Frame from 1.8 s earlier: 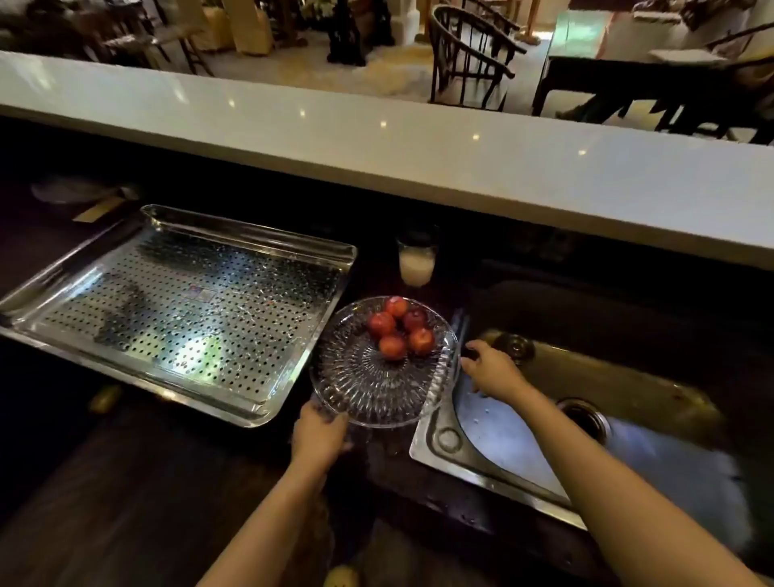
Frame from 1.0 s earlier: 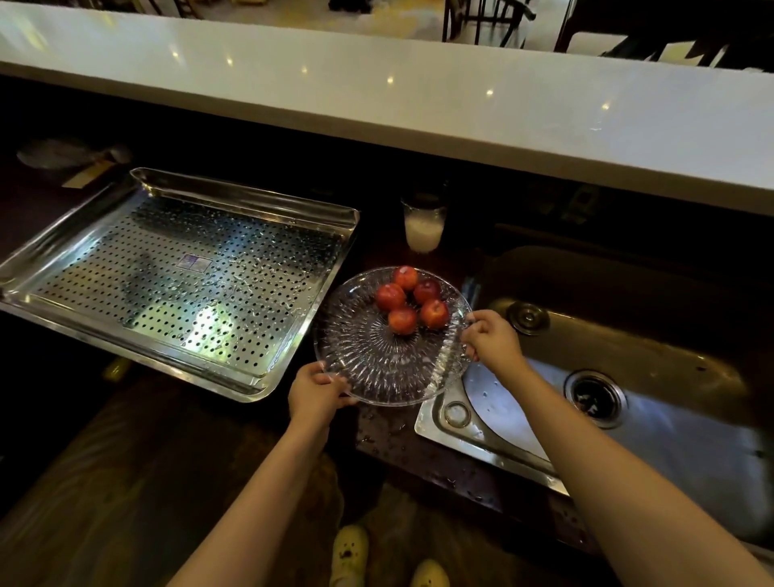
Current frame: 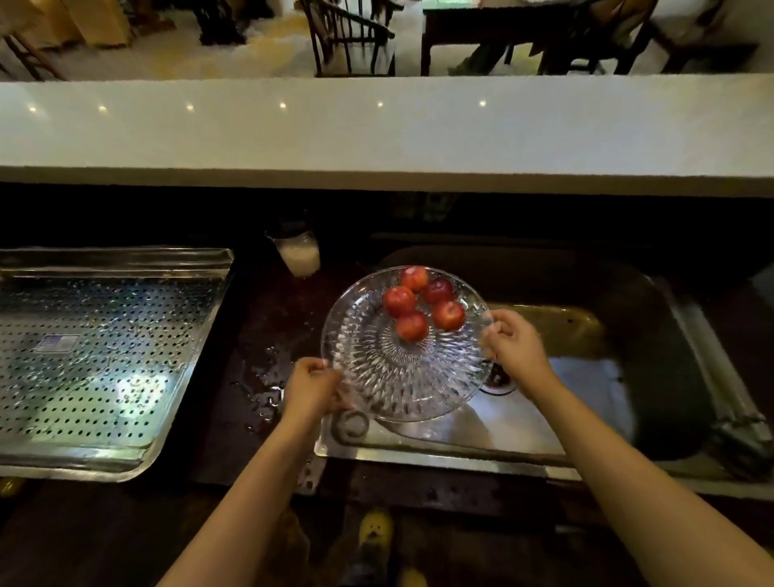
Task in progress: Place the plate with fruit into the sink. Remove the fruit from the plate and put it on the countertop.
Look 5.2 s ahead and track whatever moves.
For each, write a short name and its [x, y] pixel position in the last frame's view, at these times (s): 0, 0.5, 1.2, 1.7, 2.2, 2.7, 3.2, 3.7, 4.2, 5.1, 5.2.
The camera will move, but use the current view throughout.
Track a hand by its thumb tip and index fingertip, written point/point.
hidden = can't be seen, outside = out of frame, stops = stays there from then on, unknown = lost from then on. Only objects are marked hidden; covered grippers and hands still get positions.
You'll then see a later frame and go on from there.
clear cut-glass plate: [409, 344] [477, 347] [460, 378] stops
red plum: [411, 326] [411, 326] [411, 326] [411, 326] [475, 343] [474, 353] [441, 315] [300, 334] [288, 354] [290, 360] [290, 360]
red plum: [449, 315] [449, 315] [449, 315] [449, 315] [496, 339] [495, 350] [475, 318] [339, 310] [319, 336] [319, 343] [319, 343]
left hand: [339, 376]/[332, 366] [405, 360]/[401, 338] [403, 396]/[398, 379] [406, 397]/[391, 380] [475, 387]/[456, 362] [472, 385]/[459, 364] [445, 343]/[426, 317] [311, 349]/[287, 330] [306, 367]/[287, 345] [297, 354]/[271, 326] [320, 340]/[304, 315]
right hand: [488, 328]/[481, 318] [553, 353]/[553, 345] [523, 387]/[520, 380] [512, 390]/[520, 386] [481, 389]/[490, 366] [484, 388]/[488, 368] [466, 351]/[467, 325] [332, 333]/[335, 303] [317, 354]/[318, 323] [338, 350]/[342, 317] [375, 349]/[378, 320]

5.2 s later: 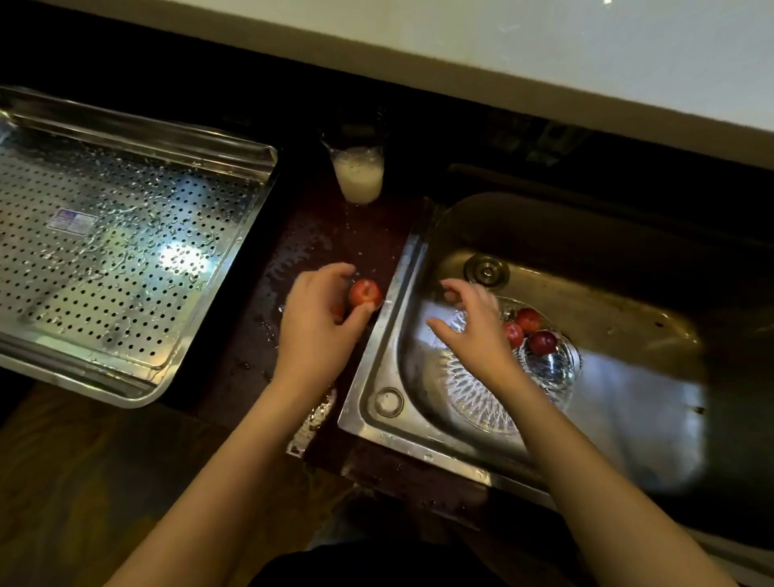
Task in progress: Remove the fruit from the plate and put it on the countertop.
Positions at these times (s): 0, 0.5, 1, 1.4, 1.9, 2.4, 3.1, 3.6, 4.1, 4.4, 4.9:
red plum: [512, 334] [511, 334] [505, 337] [490, 321] [324, 347] [300, 358] stops
dark purple-red plum: [542, 343] [543, 344] [539, 347] [531, 319] [375, 323] [346, 343] stops
red plum: [528, 321] [528, 321] [528, 321] [528, 321] [528, 321] [528, 321] [528, 321] [527, 322] [531, 313] [522, 286] [438, 254]
left hand: [370, 304]/[355, 267] [512, 351]/[505, 316] [518, 351]/[507, 322] [507, 340]/[496, 300] [348, 361]/[315, 324] [324, 367]/[288, 337] [516, 343]/[504, 307] [525, 324]/[517, 313] [531, 320]/[521, 304] [527, 301]/[516, 276] [431, 259]/[450, 259]
right hand: [430, 320]/[440, 284] [541, 358]/[562, 338] [533, 352]/[550, 333] [521, 335]/[533, 303] [369, 345]/[370, 303] [339, 364]/[344, 322] [524, 360]/[540, 341] [521, 330]/[533, 310] [523, 327]/[537, 302] [514, 306]/[529, 268] [430, 281]/[437, 231]

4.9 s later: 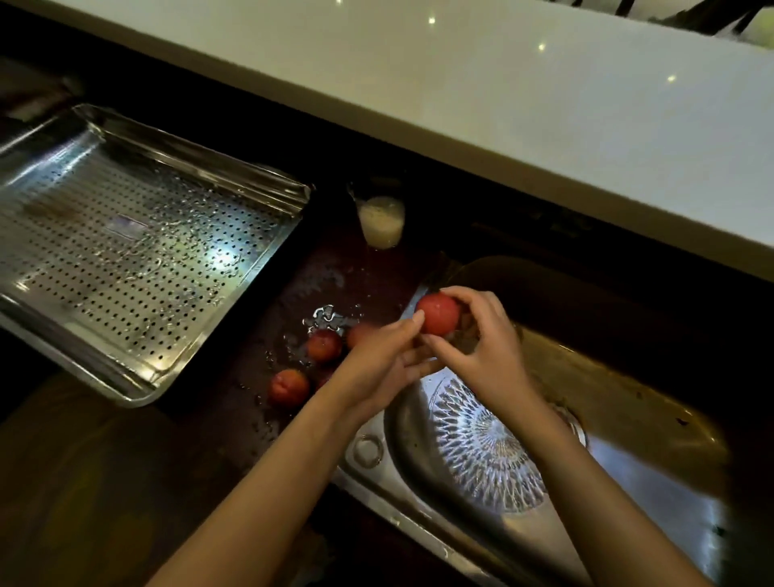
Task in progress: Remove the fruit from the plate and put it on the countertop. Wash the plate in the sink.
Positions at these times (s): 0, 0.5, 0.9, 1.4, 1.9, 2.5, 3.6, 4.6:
clear cut-glass plate: [498, 438] [498, 438] [498, 438] [498, 438] [498, 438] [500, 434] [707, 474] outside
red plum: [437, 313] [410, 286] [393, 301] [385, 307] stops
left hand: [426, 318]/[448, 320] [395, 284]/[399, 269] [380, 303]/[389, 286] [369, 312]/[380, 295] [415, 294]/[429, 272] [450, 395]/[442, 379] [583, 404]/[603, 388] [675, 463]/[683, 428]
right hand: [424, 338]/[440, 291] [401, 305]/[407, 266] [387, 319]/[393, 283] [383, 325]/[391, 284] [445, 345]/[458, 310] [565, 480]/[581, 483] outside outside

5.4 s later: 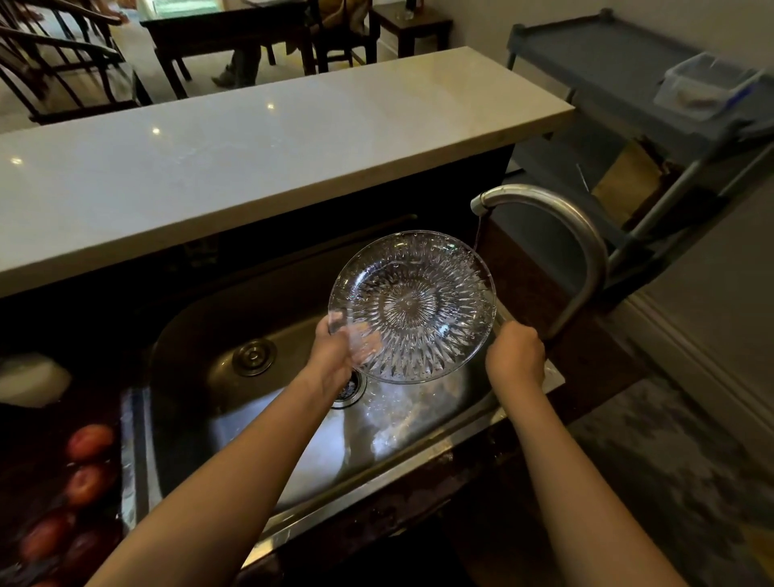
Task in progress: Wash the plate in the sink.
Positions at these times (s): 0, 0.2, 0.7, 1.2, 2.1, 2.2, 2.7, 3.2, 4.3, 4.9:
clear cut-glass plate: [412, 307] [412, 305] [411, 307] [421, 295] [426, 292] [418, 302] [431, 300] [450, 286] [433, 282] [412, 272]
left hand: [355, 332]/[345, 312] [354, 331]/[347, 312] [355, 330]/[346, 312] [353, 317]/[346, 299] [433, 265]/[430, 240] [422, 277]/[417, 253] [478, 307]/[480, 272] [430, 299]/[421, 265] [362, 251]/[354, 262] [355, 251]/[366, 235]
right hand: [512, 342]/[504, 342] [511, 342]/[503, 343] [512, 338]/[507, 337] [489, 299]/[476, 309] [502, 277]/[487, 291] [492, 283]/[481, 296] [502, 280]/[492, 293] [526, 277]/[507, 291] [518, 283]/[500, 290] [436, 264]/[461, 239]

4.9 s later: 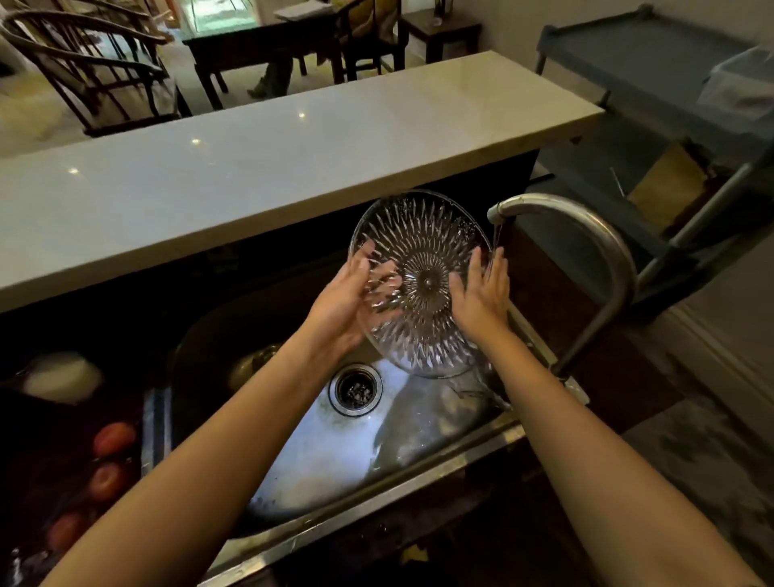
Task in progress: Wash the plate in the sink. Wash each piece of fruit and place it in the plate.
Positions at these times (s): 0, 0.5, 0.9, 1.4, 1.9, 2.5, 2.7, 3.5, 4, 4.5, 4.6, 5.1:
clear cut-glass plate: [423, 283] [421, 288] [420, 307] [455, 291] [451, 304] [436, 311] [434, 314] [368, 320] [300, 380] [310, 437] [313, 437] [301, 440]
left hand: [366, 261]/[378, 245] [361, 262]/[370, 249] [355, 307]/[366, 298] [415, 306]/[388, 282] [442, 271]/[437, 244] [427, 266]/[423, 235] [387, 287]/[363, 254] [308, 291]/[322, 276] [229, 381]/[227, 367] unknown
right hand: [452, 274]/[479, 248] [427, 288]/[445, 256] [500, 294]/[516, 267] [529, 274]/[506, 281] [542, 283]/[506, 295] [529, 285]/[494, 297] [528, 285]/[493, 298] [433, 333]/[425, 342] [363, 364]/[354, 370] [354, 392]/[350, 391] [356, 392]/[353, 389] [330, 409]/[334, 384]

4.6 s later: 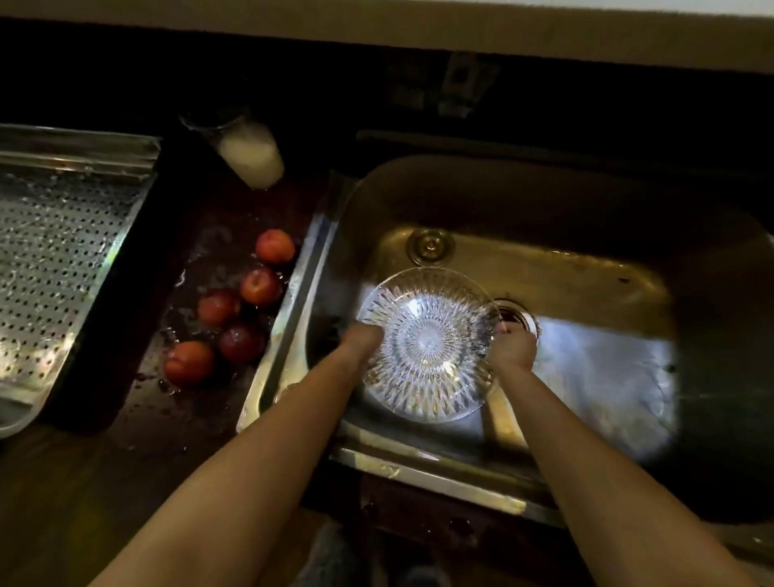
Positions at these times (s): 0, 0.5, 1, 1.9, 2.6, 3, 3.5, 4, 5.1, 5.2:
dark purple-red plum: [241, 343] [241, 343] [246, 339] [451, 352] outside outside outside outside outside outside
right hand: [503, 336]/[498, 328] [473, 340]/[488, 314] [352, 455]/[381, 421] [480, 394]/[454, 378] outside outside outside outside outside outside

